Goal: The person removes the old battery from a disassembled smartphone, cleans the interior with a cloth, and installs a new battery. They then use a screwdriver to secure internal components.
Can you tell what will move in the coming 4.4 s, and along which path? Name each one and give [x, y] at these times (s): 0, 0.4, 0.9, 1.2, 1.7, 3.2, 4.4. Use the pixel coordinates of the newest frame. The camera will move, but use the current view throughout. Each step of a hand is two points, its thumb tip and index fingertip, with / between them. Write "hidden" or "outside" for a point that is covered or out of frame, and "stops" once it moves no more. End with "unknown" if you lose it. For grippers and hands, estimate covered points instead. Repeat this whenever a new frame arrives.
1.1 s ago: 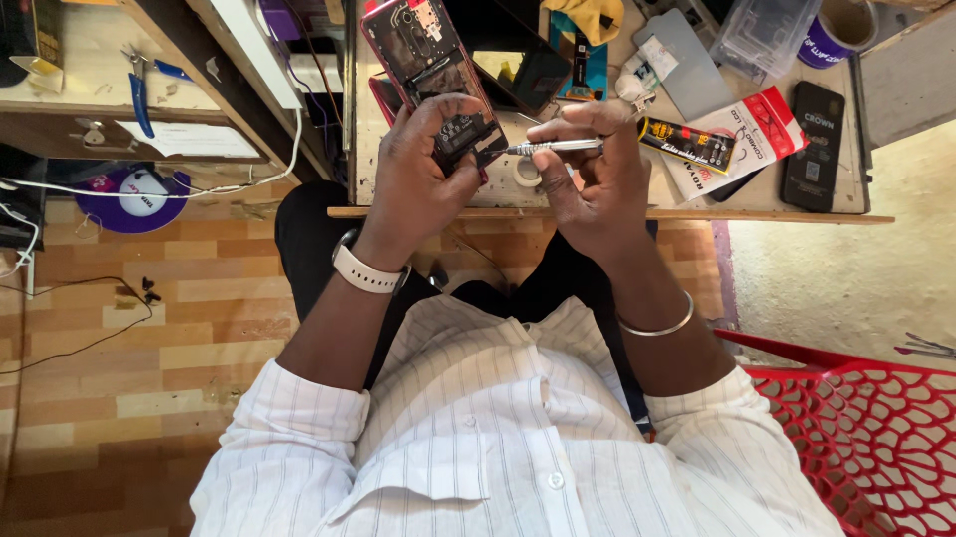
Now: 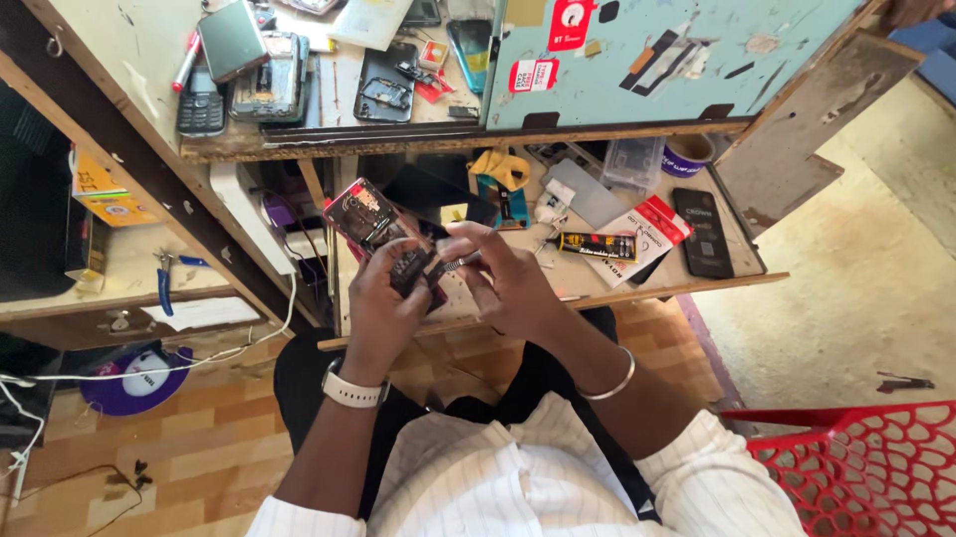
silver precision screwdriver: [460, 261] [462, 262] [516, 242] [501, 257] [506, 250] [504, 258] [463, 251]
left hand: [421, 280]/[411, 241] [422, 278]/[412, 241] [422, 273]/[398, 250] [416, 274]/[400, 252] [440, 278]/[432, 265] [441, 285]/[430, 268] [433, 274]/[420, 253]
right hand: [457, 267]/[454, 228] [449, 282]/[462, 235] [510, 244]/[528, 209] [492, 265]/[503, 226] [499, 256]/[518, 216] [496, 265]/[513, 229] [447, 259]/[459, 216]

